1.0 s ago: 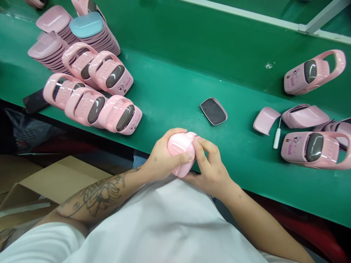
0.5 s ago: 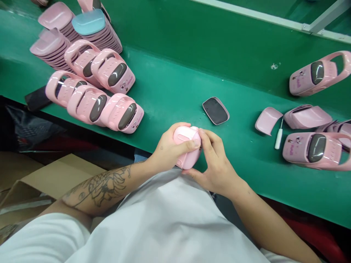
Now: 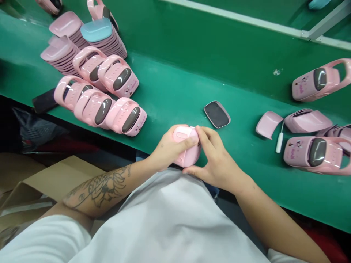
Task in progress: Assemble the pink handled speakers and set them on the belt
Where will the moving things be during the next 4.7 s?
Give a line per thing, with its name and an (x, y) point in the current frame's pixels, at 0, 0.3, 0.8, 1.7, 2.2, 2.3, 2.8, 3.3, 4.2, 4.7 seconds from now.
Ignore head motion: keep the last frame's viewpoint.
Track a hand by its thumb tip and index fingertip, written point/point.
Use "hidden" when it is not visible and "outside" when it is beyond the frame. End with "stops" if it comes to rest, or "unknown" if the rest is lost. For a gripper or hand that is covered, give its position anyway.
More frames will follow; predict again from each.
pink handled speaker: (186, 145) (181, 135) (198, 138) (195, 148) (196, 152) (197, 152) (195, 152) (195, 151) (203, 155) (203, 155)
left hand: (198, 138)/(189, 128) (185, 146)/(174, 113) (203, 147)/(188, 119) (191, 161)/(195, 133) (192, 162)/(198, 141) (193, 162)/(198, 141) (191, 162)/(197, 144) (192, 164)/(194, 142) (200, 170)/(200, 139) (200, 168)/(200, 141)
right hand: (182, 172)/(195, 126) (208, 144)/(201, 129) (214, 146)/(207, 127) (195, 162)/(204, 136) (193, 166)/(203, 145) (192, 166)/(204, 146) (193, 166)/(204, 147) (194, 166)/(204, 146) (199, 169)/(216, 158) (197, 165)/(216, 163)

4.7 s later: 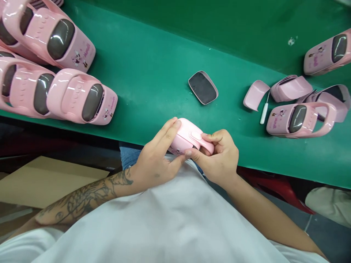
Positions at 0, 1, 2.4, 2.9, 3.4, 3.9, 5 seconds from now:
pink handled speaker: (189, 138) (189, 143) (169, 139) (178, 140) (158, 130) (167, 129) (166, 126)
left hand: (187, 153)/(184, 122) (185, 158)/(184, 126) (156, 132)/(171, 117) (171, 128)/(179, 118) (131, 97)/(159, 109) (167, 146)/(158, 115) (163, 142)/(164, 121)
right hand: (183, 151)/(203, 145) (185, 157)/(195, 129) (164, 151)/(180, 132) (172, 153)/(185, 138) (154, 143)/(162, 130) (170, 141)/(177, 122) (164, 137)/(173, 125)

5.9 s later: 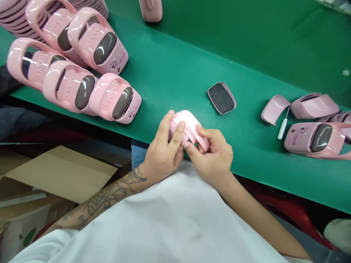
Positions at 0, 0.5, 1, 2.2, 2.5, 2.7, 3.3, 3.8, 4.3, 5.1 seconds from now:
pink handled speaker: (187, 129) (183, 132) (193, 135) (181, 137) (180, 128) (187, 98) (211, 76) (223, 76) (215, 87) (152, 70)
left hand: (184, 147)/(187, 122) (174, 136)/(178, 109) (195, 134)/(202, 121) (178, 153)/(173, 120) (177, 137)/(168, 108) (171, 83)/(174, 80) (200, 54)/(213, 60) (205, 61)/(208, 53) (218, 107)/(219, 59) (118, 119)/(71, 109)
right hand: (184, 142)/(195, 132) (184, 143)/(194, 129) (181, 147)/(197, 122) (188, 149)/(203, 121) (194, 139)/(210, 113) (212, 115)/(222, 82) (209, 92)/(235, 57) (230, 76)/(248, 55) (229, 91)/(244, 64) (147, 39)/(152, 43)

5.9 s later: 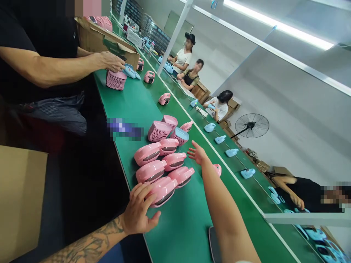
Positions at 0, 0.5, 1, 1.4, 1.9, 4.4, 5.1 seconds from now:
stack of pink covers: (179, 140) (189, 154) (201, 169) (210, 229) (224, 252) (230, 245) (230, 245)
light blue cover: (182, 134) (193, 148) (206, 163) (216, 220) (224, 234) (158, 129) (158, 129)
pink cover with black lining: (212, 243) (212, 243) (212, 243) (212, 243) (212, 243) (241, 252) (252, 243)
left hand: (157, 207)/(157, 195) (151, 204)/(156, 196) (171, 235)/(183, 232) (211, 237)/(221, 206) (227, 254)/(229, 225) (225, 234)/(241, 220) (238, 252)/(244, 239)

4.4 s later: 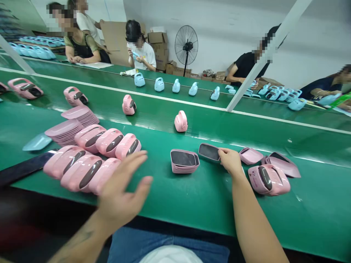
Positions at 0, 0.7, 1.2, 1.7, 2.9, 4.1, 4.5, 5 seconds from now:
pink handled speaker: (181, 122) (181, 122) (181, 122) hidden (171, 212) (172, 223) (174, 223) (177, 203)
pink cover with black lining: (210, 153) (200, 143) (217, 146) (219, 149) (186, 213) (185, 233) (186, 231) (188, 207)
left hand: (145, 170)/(141, 149) (185, 163)/(186, 150) (206, 134)/(202, 125) unknown
right hand: (214, 150)/(216, 149) (219, 142)/(214, 144) (246, 142)/(222, 135) (247, 141)/(223, 135) (178, 256)/(186, 192) outside/(187, 205) outside/(187, 206) (182, 246)/(186, 189)

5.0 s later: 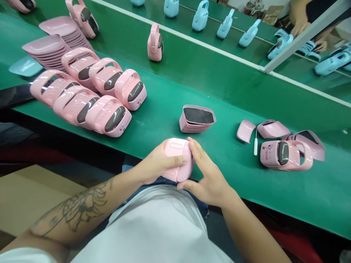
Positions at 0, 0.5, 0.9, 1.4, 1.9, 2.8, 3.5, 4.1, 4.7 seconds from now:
pink handled speaker: (176, 158) (175, 157) (170, 166) (171, 162) (184, 163) (184, 171) (178, 164) hidden (229, 118)
pink cover with black lining: (186, 162) (185, 162) (177, 179) hidden hidden hidden hidden hidden hidden
left hand: (191, 157)/(189, 145) (190, 156)/(188, 146) (184, 178)/(175, 147) (173, 180)/(171, 141) (185, 175)/(177, 143) (185, 182)/(183, 150) (152, 133)/(177, 143) unknown
right hand: (178, 189)/(192, 143) (175, 187)/(190, 142) (166, 194)/(182, 163) (184, 188)/(198, 152) (195, 169)/(192, 152) (195, 182)/(194, 164) (181, 186)/(189, 156) (267, 211)/(227, 129) (314, 145)/(238, 107)

